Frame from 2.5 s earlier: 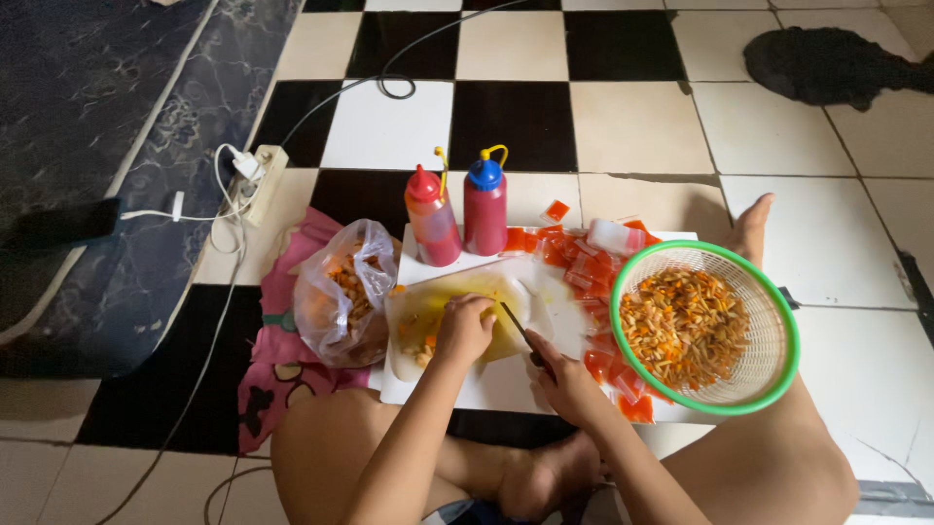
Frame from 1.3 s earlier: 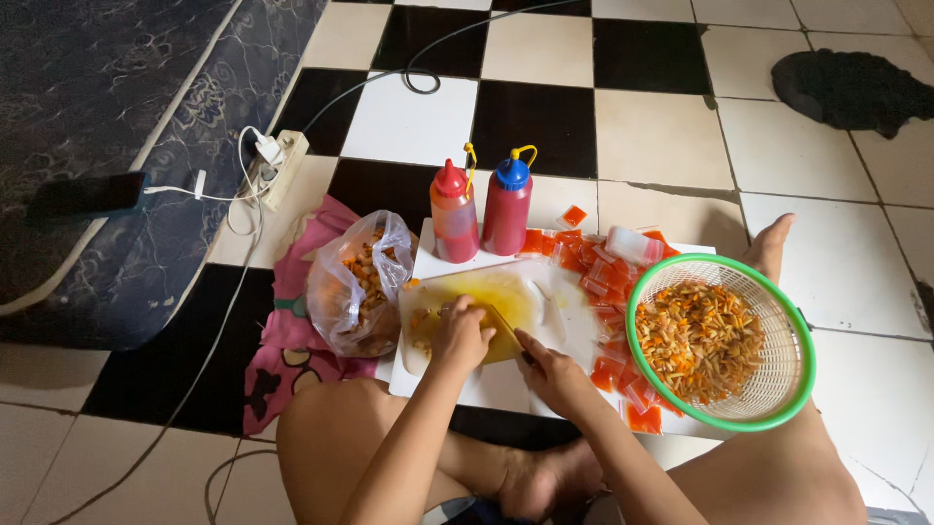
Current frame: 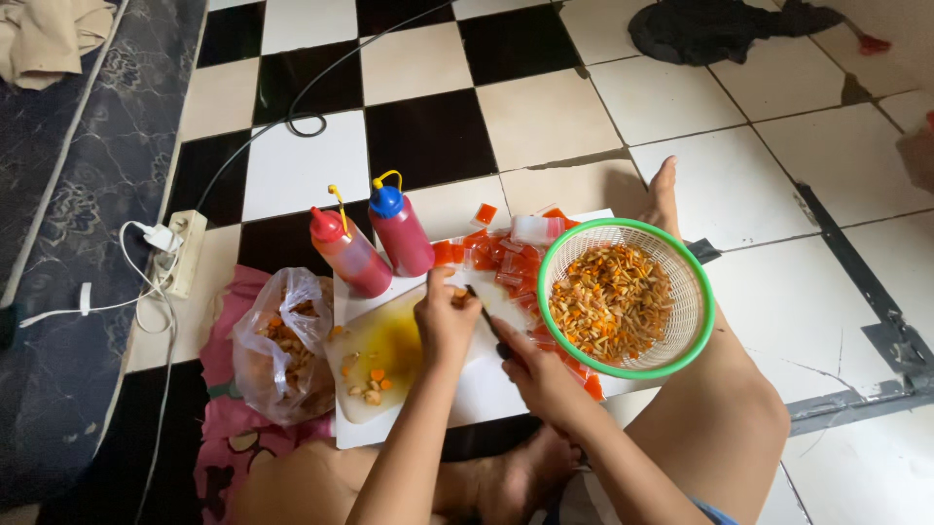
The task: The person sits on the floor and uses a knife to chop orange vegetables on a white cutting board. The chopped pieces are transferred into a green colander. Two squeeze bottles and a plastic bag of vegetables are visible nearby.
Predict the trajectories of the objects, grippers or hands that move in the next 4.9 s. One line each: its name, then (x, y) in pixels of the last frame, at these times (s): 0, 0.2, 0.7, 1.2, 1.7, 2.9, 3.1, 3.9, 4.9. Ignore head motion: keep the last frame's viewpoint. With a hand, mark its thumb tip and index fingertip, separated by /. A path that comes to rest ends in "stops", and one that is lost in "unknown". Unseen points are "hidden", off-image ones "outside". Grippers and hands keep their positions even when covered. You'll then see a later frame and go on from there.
kitchen knife: (493, 330) (567, 309) (594, 298) (418, 348) (422, 348) (437, 363) stops
handful of orange vegetable pieces: (460, 298) (530, 271) hidden hidden hidden hidden hidden hidden hidden
handful of orange vegetable pieces: (369, 385) (369, 385) (369, 385) (369, 385) (376, 377) (420, 343) stops
left hand: (468, 301)/(455, 273) (544, 278)/(531, 250) (524, 303)/(522, 272) (358, 350)/(351, 334) (385, 383)/(376, 361) (422, 349)/(419, 345) (414, 348)/(419, 351) (411, 346)/(409, 349) (410, 346)/(411, 343)
right hand: (507, 367)/(494, 318) (579, 348)/(568, 302) (602, 335)/(598, 290) (436, 375)/(412, 340) (437, 374)/(416, 338) (454, 382)/(436, 354) (452, 385)/(435, 357) (436, 388)/(429, 353) (455, 403)/(439, 368)

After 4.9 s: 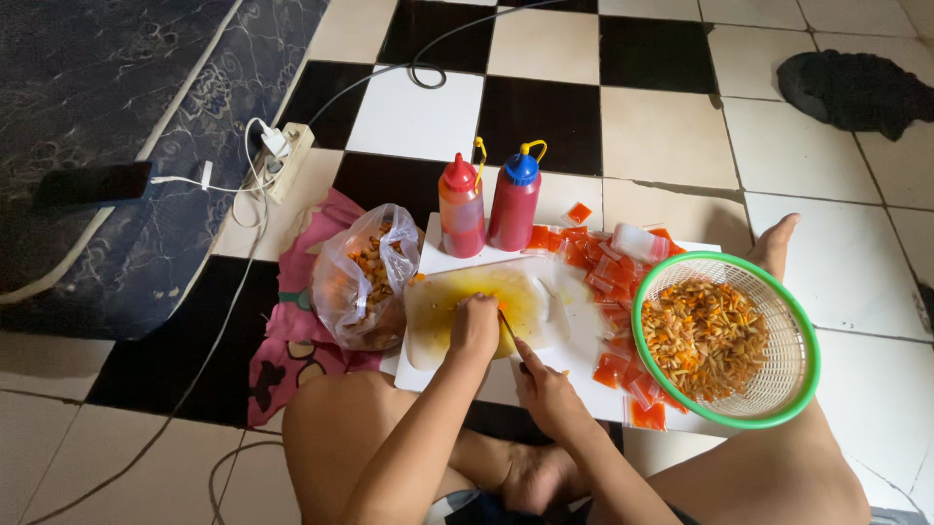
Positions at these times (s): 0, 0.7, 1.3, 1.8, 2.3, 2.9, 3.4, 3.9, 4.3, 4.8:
kitchen knife: (515, 340) (524, 352) (512, 341) (520, 350) (546, 329) (536, 335) (525, 342) (511, 339) (517, 344) (530, 347)
right hand: (526, 380)/(518, 342) (536, 389)/(526, 347) (517, 367)/(512, 328) (533, 386)/(522, 344) (552, 364)/(546, 324) (545, 370)/(538, 331) (535, 375)/(526, 334) (523, 367)/(510, 329) (528, 376)/(518, 338) (545, 380)/(534, 344)

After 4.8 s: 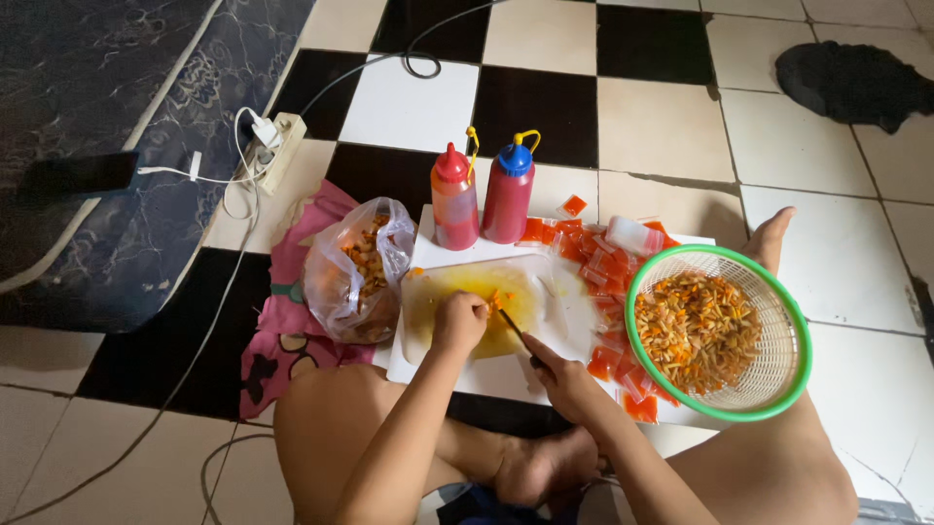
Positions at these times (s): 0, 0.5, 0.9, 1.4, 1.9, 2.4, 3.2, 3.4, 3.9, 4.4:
kitchen knife: (524, 340) (522, 324) (502, 338) (524, 328) (515, 331) (500, 334) (499, 332) (502, 337) (497, 336) (512, 352)
right hand: (538, 373)/(527, 337) (533, 358)/(524, 319) (515, 368)/(503, 333) (534, 363)/(523, 321) (525, 363)/(514, 328) (514, 364)/(500, 325) (504, 363)/(500, 320) (509, 376)/(507, 333) (512, 364)/(498, 330) (527, 385)/(514, 347)

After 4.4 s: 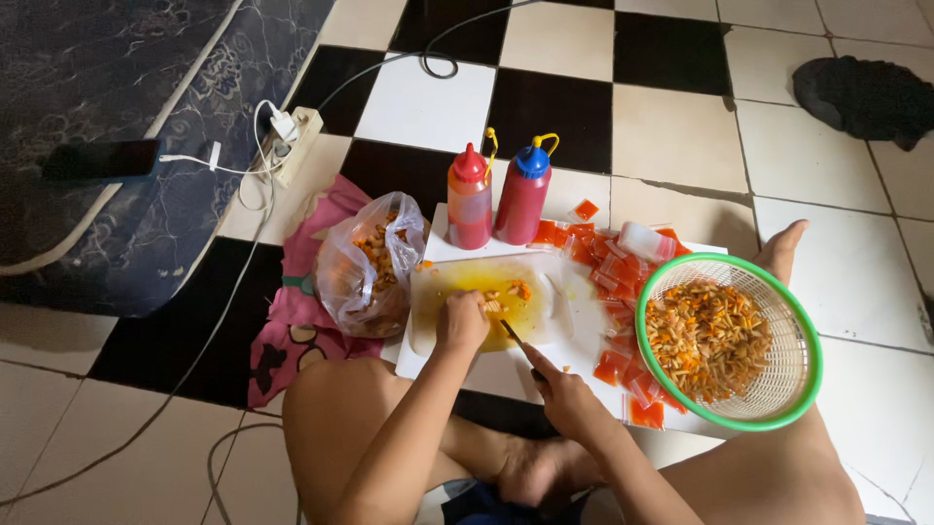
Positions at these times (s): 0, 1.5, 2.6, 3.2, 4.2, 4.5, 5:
kitchen knife: (524, 351) (514, 327) (546, 317) (543, 307) (552, 318) (697, 308) (749, 321)
handful of orange vegetable pieces: (515, 293) (515, 293) (515, 290) (493, 288) (533, 283) (679, 262) hidden
left hand: (479, 307)/(483, 307) (479, 310)/(481, 309) (507, 310)/(507, 296) (502, 304)/(488, 283) (534, 283)/(540, 278) (690, 262)/(694, 253) (686, 320)/(677, 326)
right hand: (538, 384)/(526, 346) (529, 365)/(516, 329) (550, 346)/(544, 309) (551, 339)/(547, 301) (561, 355)/(556, 309) (693, 352)/(703, 299) (740, 361)/(752, 312)

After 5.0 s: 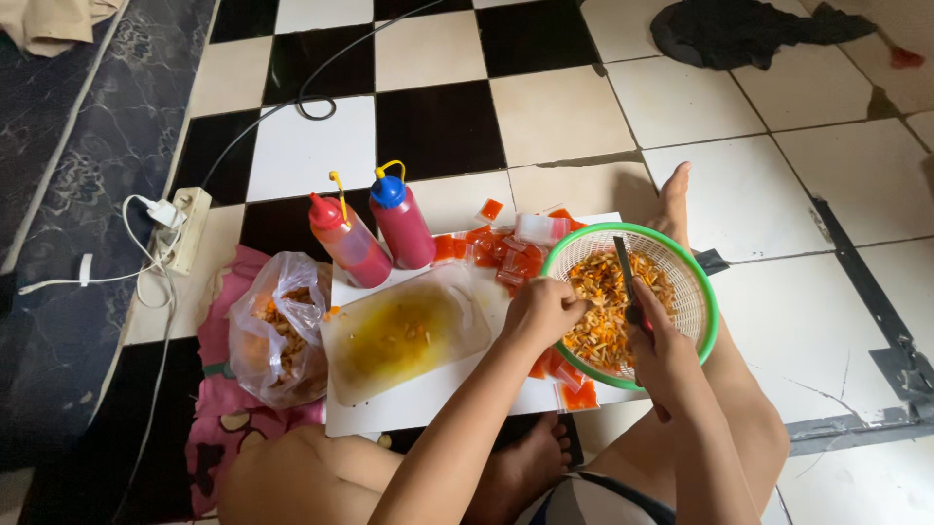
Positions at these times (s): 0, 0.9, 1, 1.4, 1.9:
kitchen knife: (630, 292) (434, 331) (420, 341) (453, 339) (442, 373)
stained white cutting board: (406, 334) (406, 334) (406, 349) (412, 355) (416, 352)
small orange vegetable chunk: (333, 311) hidden hidden hidden (404, 363)
left hand: (579, 305)/(575, 313) (360, 324)/(345, 309) (368, 332)/(350, 314) (416, 364)/(412, 339) (412, 366)/(407, 350)
right hand: (632, 334)/(632, 282) (444, 359)/(444, 328) (436, 370)/(430, 339) (468, 372)/(463, 340) (462, 398)/(452, 369)

